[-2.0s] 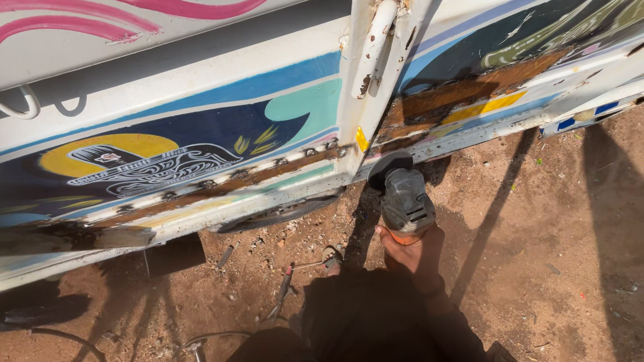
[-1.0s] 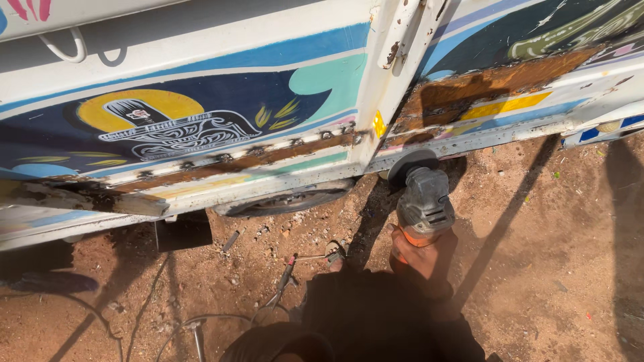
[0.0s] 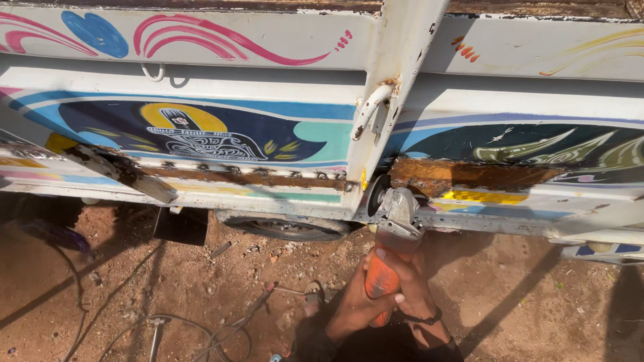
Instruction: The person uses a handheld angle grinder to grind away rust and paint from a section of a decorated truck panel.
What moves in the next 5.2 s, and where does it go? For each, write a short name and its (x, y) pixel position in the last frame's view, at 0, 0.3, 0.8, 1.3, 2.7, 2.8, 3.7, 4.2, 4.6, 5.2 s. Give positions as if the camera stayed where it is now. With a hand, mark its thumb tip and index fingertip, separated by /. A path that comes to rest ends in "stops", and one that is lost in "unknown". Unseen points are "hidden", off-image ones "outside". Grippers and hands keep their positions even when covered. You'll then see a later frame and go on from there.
orange and grey angle grinder: (394, 239) (392, 238) (387, 238) (388, 238) (383, 233) (381, 234) (387, 236) (390, 233) (405, 231) (407, 229)
left hand: (398, 297)/(384, 254) (400, 295)/(383, 250) (393, 294)/(378, 250) (389, 294)/(377, 251) (377, 289)/(365, 237) (378, 290)/(367, 239) (381, 294)/(381, 251) (385, 289)/(383, 244) (393, 287)/(392, 240) (390, 290)/(390, 243)
right hand: (381, 252)/(378, 243) (381, 252)/(378, 240) (372, 254)/(368, 245) (374, 253)/(371, 241) (364, 250)/(356, 247) (365, 252)/(364, 239) (370, 254)/(369, 240) (373, 251)/(378, 235) (381, 243)/(393, 227) (379, 245)/(396, 226)

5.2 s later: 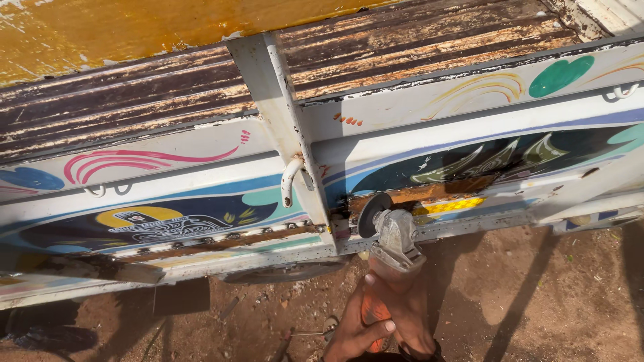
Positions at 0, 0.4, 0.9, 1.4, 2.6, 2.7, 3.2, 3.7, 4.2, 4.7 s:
orange and grey angle grinder: (393, 257) (389, 259) (392, 263) (416, 259) (426, 254) (421, 254) (420, 256) (427, 253) (437, 247) (445, 247)
left hand: (390, 326)/(382, 274) (372, 305)/(377, 281) (371, 295)/(386, 276) (398, 299)/(395, 273) (392, 277)/(410, 274) (392, 279)/(403, 272) (390, 284)/(406, 272) (397, 280)/(412, 270) (402, 273)/(419, 277) (414, 270)/(425, 268)
right hand: (370, 281)/(383, 256) (367, 291)/(377, 264) (372, 292)/(384, 265) (389, 286)/(403, 258) (397, 267)/(421, 243) (395, 268)/(413, 247) (396, 276)/(411, 253) (400, 274)/(418, 249) (409, 266)/(424, 243) (422, 263)/(430, 244)

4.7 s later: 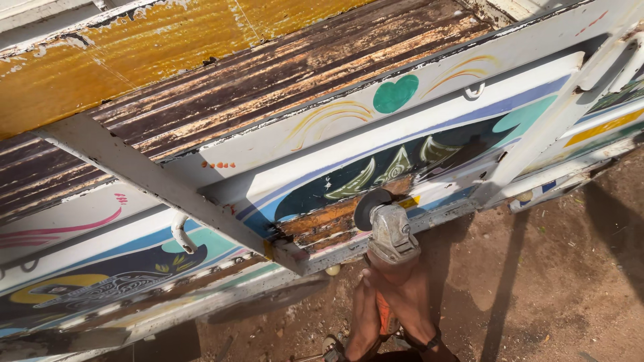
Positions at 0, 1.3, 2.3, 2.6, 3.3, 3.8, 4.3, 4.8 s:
orange and grey angle grinder: (392, 251) (421, 237) (434, 237) (422, 238) (431, 236) (428, 234) (429, 248) (416, 243)
left hand: (368, 279)/(384, 274) (394, 264)/(406, 255) (425, 279)/(420, 266) (405, 278)/(416, 259) (415, 275)/(411, 254) (410, 274)/(412, 256) (433, 288)/(416, 266) (434, 302)/(400, 259)
right hand: (368, 272)/(374, 252) (395, 260)/(400, 239) (422, 261)/(416, 250) (409, 267)/(414, 242) (419, 260)/(416, 237) (417, 257)/(408, 241) (418, 261)/(412, 252) (402, 263)/(394, 251)

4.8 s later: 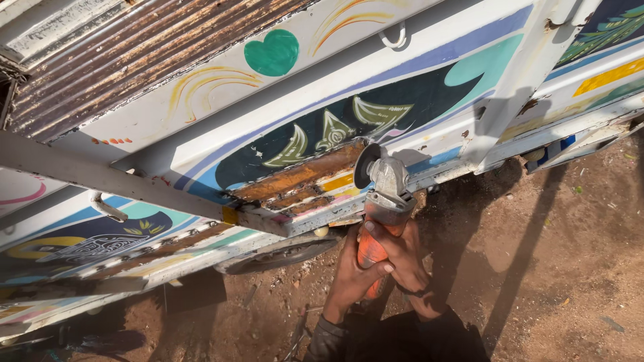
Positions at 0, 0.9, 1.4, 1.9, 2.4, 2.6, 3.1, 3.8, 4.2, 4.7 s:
left hand: (395, 266)/(371, 223) (398, 271)/(376, 235) (390, 278)/(374, 240) (373, 264)/(376, 226) (367, 257)/(376, 229) (367, 257)/(377, 227) (368, 252)/(381, 229) (368, 244)/(381, 231) (369, 242)/(382, 228) (365, 246)/(380, 225)
right hand: (369, 227)/(366, 215) (374, 235)/(370, 229) (365, 242)/(366, 224) (361, 235)/(371, 220) (363, 230)/(371, 224) (364, 229)/(373, 217) (369, 224)/(370, 215) (366, 230)/(381, 216) (371, 228)/(377, 214) (363, 230)/(369, 219)

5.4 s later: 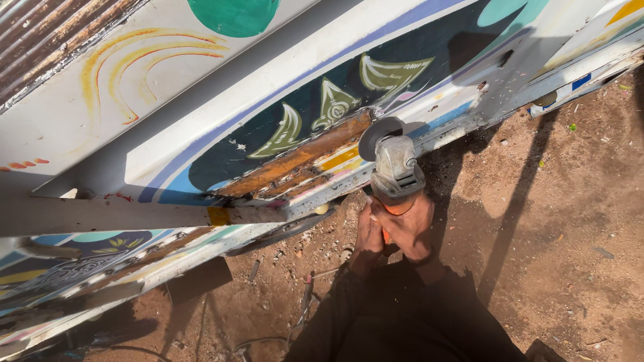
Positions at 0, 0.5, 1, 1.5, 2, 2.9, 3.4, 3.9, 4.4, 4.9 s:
left hand: (372, 216)/(389, 197) (375, 212)/(390, 194) (373, 210)/(384, 191) (377, 213)/(388, 189) (377, 213)/(383, 187) (372, 227)/(386, 208) (378, 220)/(397, 202) (383, 221)/(402, 207) (383, 220)/(406, 206) (376, 229)/(395, 209)
right hand: (371, 203)/(376, 190) (370, 205)/(384, 188) (371, 203)/(391, 185) (373, 199)/(383, 185) (373, 202)/(382, 184) (368, 218)/(382, 199) (371, 211)/(382, 190) (374, 212)/(390, 193) (374, 212)/(388, 200) (368, 221)/(385, 195)

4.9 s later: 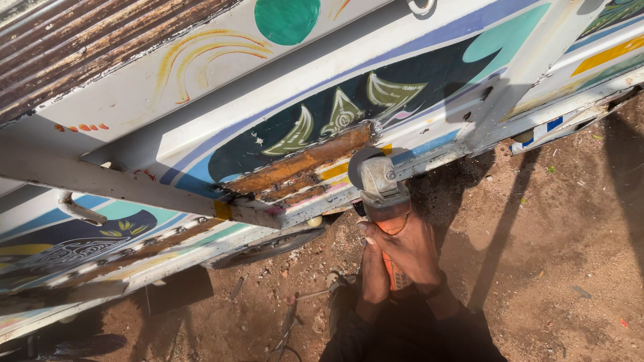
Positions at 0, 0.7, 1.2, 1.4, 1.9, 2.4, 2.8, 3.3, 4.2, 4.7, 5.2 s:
orange and grey angle grinder: (385, 201) (389, 203) (382, 203) (378, 205) (372, 205) (370, 207) (382, 206) (358, 213) (363, 210) (351, 220) (348, 218)
left hand: (370, 240)/(388, 224) (371, 239)/(387, 223) (367, 241)/(384, 224) (364, 244)/(381, 225) (362, 244)/(377, 226) (357, 247)/(375, 228) (365, 241)/(386, 229) (352, 252)/(364, 230) (353, 249)/(367, 232) (342, 255)/(359, 235) (340, 257)/(362, 243)
right hand: (364, 228)/(381, 207) (365, 226)/(375, 214) (359, 229)/(373, 214) (355, 232)/(368, 215) (353, 234)/(365, 218) (349, 236)/(359, 224) (355, 229)/(364, 211) (338, 242)/(349, 228) (339, 239)/(351, 230) (327, 247)/(339, 233) (321, 248)/(331, 244)

